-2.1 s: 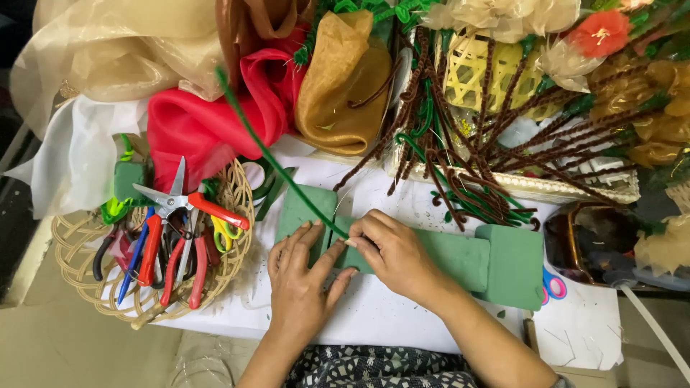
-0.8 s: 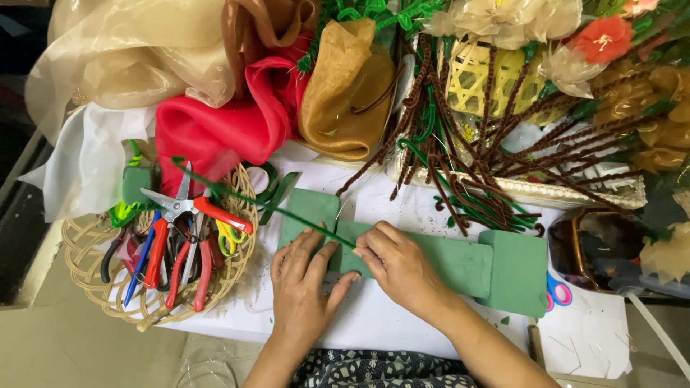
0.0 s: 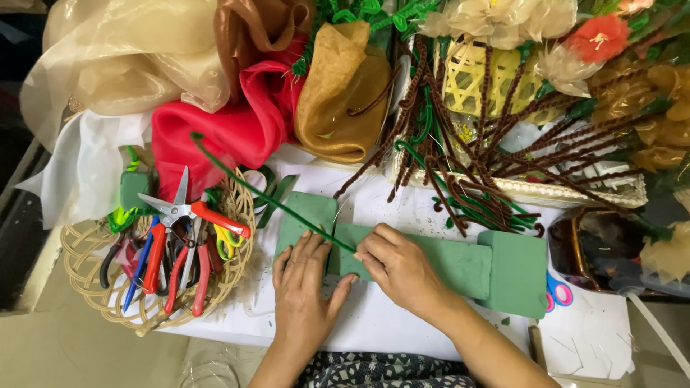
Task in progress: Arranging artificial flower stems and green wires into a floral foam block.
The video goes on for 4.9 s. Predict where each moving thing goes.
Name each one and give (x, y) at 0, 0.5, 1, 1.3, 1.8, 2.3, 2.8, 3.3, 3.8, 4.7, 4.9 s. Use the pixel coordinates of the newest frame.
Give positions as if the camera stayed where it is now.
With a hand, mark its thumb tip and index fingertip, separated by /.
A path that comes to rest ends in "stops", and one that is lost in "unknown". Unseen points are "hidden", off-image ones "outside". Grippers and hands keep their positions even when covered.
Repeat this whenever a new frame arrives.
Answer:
green pipe cleaner stem with curled tip: (270, 200) (279, 184) (265, 211) (266, 205) (255, 222) (252, 231) stops
green pipe cleaner stem with curled tip: hidden hidden hidden hidden hidden hidden hidden hidden hidden (459, 177) (467, 148)
left hand: (353, 273)/(330, 246) (353, 274)/(330, 244) (354, 274)/(329, 246) (354, 273)/(330, 246) (353, 273)/(329, 248) (352, 275)/(328, 246) (351, 279)/(326, 252) (337, 278)/(318, 255) (330, 282)/(316, 260) (372, 296)/(369, 273) (393, 292)/(389, 266)
right hand: (360, 254)/(362, 258) (361, 256)/(372, 261) (360, 256)/(363, 255) (360, 253)/(364, 258) (364, 260)/(367, 264) (402, 227)/(395, 216) (449, 138)/(419, 123) (477, 75)/(475, 74) (456, 109)/(447, 101) (424, 136)/(426, 137) (439, 91)/(444, 97)

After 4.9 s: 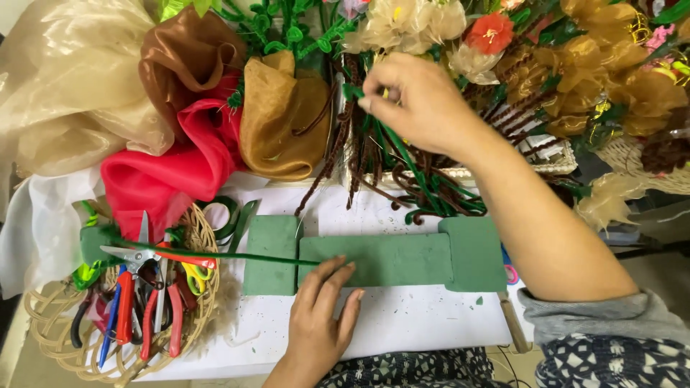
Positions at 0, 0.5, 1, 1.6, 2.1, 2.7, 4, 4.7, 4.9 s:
green pipe cleaner stem with curled tip: (221, 255) (221, 255) (221, 255) (221, 255) (237, 250) (206, 266) (209, 273) (207, 291) (210, 291)
green pipe cleaner stem with curled tip: (399, 145) (362, 137) (308, 174) (393, 195) (486, 201) (497, 204) (505, 200) (380, 211) (371, 202)
left hand: (359, 291)/(352, 267) (391, 207)/(379, 168) (364, 205)/(375, 195) (420, 274)/(414, 233) (343, 292)/(333, 269) (285, 285)/(274, 272) (290, 273)/(295, 276) (304, 270)/(311, 264) (308, 271)/(311, 265)
right hand: (362, 99)/(369, 104) (324, 91)/(334, 89) (375, 169)/(368, 156) (430, 278)/(431, 250) (496, 257)/(493, 249) (490, 258)/(491, 250) (491, 256)/(491, 249) (404, 270)/(395, 260) (399, 266)/(389, 260)

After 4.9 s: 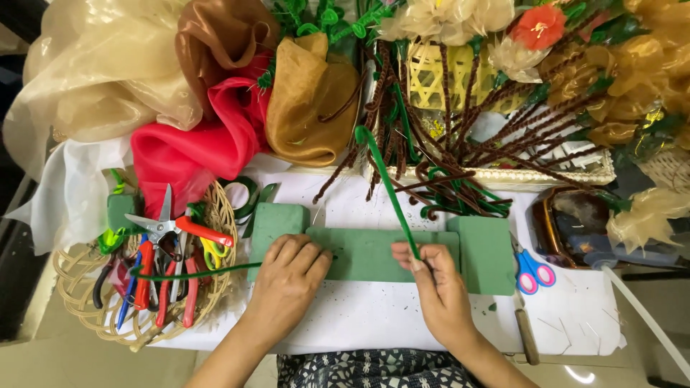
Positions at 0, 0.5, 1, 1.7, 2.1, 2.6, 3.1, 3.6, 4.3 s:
green pipe cleaner stem with curled tip: (226, 269) (225, 260) (223, 252) (234, 240) (249, 235) (242, 235) stops
green pipe cleaner stem with curled tip: (392, 196) (386, 196) (392, 194) (425, 197) (436, 196) (588, 207) (571, 247) (571, 239) (572, 199)
left hand: (322, 260)/(327, 254) (330, 257)/(330, 257) (322, 258)/(329, 253) (322, 257)/(329, 252) (319, 258)/(337, 246) (386, 286)/(405, 267) (388, 288)/(407, 267) (423, 290)/(426, 260) (412, 283)/(423, 260)
right hand: (415, 264)/(405, 257) (414, 262)/(405, 259) (414, 261)/(407, 258) (424, 254)/(416, 254) (430, 251)/(425, 254) (502, 249)/(507, 240) (492, 243)/(495, 245) (475, 246)/(481, 247) (451, 247)/(451, 246)

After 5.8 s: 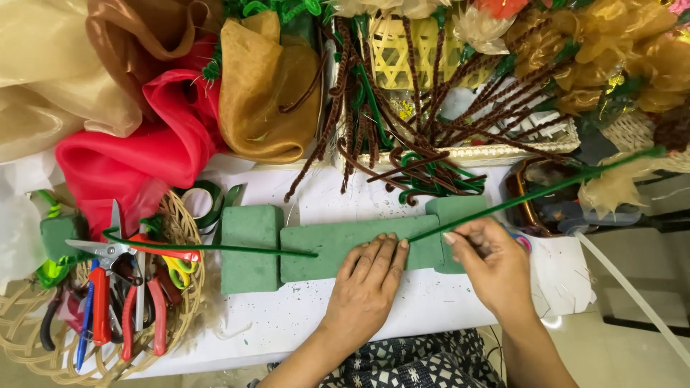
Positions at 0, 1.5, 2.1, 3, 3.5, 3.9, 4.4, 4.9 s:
green pipe cleaner stem with curled tip: (539, 193) (530, 204) (529, 199) (512, 197) (516, 196) (519, 198) (524, 198) (515, 187)
right hand: (448, 240)/(454, 238) (430, 230)/(419, 242) (431, 232)/(418, 234) (436, 230)/(416, 232) (427, 229)/(416, 235) (424, 234)/(415, 240) (420, 237)/(411, 241) (518, 220)/(527, 207)

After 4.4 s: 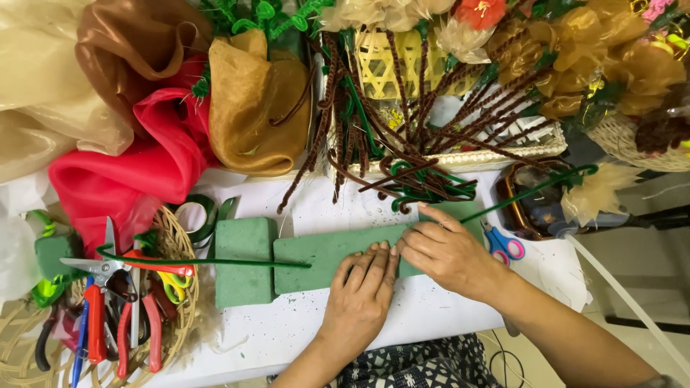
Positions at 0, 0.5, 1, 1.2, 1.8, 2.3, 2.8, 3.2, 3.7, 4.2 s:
green pipe cleaner stem with curled tip: (501, 205) (483, 209) stops
beige fabric flower with brown stem: (595, 192) (595, 192) (604, 171) (608, 155) (624, 110) (658, 31) (594, 16) (612, 42) stops
right hand: (411, 243)/(403, 248) (508, 223)/(516, 211) (525, 181)/(532, 158) (547, 162)/(541, 148) (581, 123)/(541, 104) (614, 71)/(553, 54) (509, 66)/(497, 58) (509, 116)/(510, 116) (432, 304)/(429, 293) (581, 307)/(579, 314)

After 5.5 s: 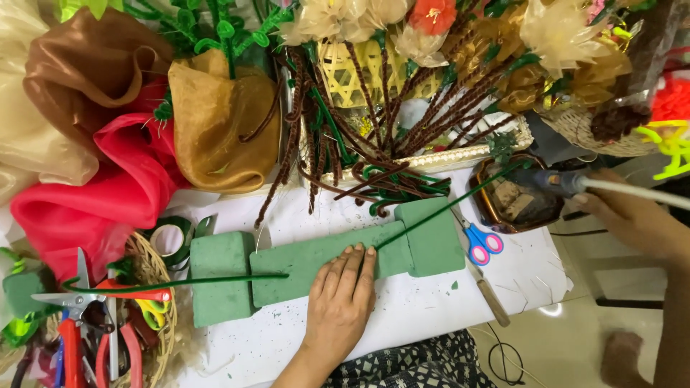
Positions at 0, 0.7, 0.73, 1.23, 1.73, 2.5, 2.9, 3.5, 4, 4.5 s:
green pipe cleaner stem with curled tip: (453, 204) (453, 204) (453, 204) (453, 204) (453, 204) (453, 204) (453, 204) (448, 208) (463, 218) (486, 215)
gray hot glue gun: (561, 182) (565, 176) (564, 178) (568, 187) (564, 206) (551, 204) (536, 207) stops
left hand: (365, 275)/(372, 250) (365, 274)/(372, 248) (364, 274)/(372, 248) (364, 274)/(372, 248) (365, 273)/(373, 248) (361, 271)/(370, 250) (362, 272)/(368, 251) (352, 275)/(358, 255) (352, 273)/(358, 255) (347, 277)/(357, 256)
right hand: (578, 197)/(579, 205) (582, 205)/(577, 192) (581, 208)/(577, 195) (593, 222)/(581, 203) (599, 228)/(581, 195) (593, 215)/(563, 173) (587, 312)/(552, 275) (398, 241)/(389, 233) (384, 236)/(386, 240) (390, 235)/(385, 246)

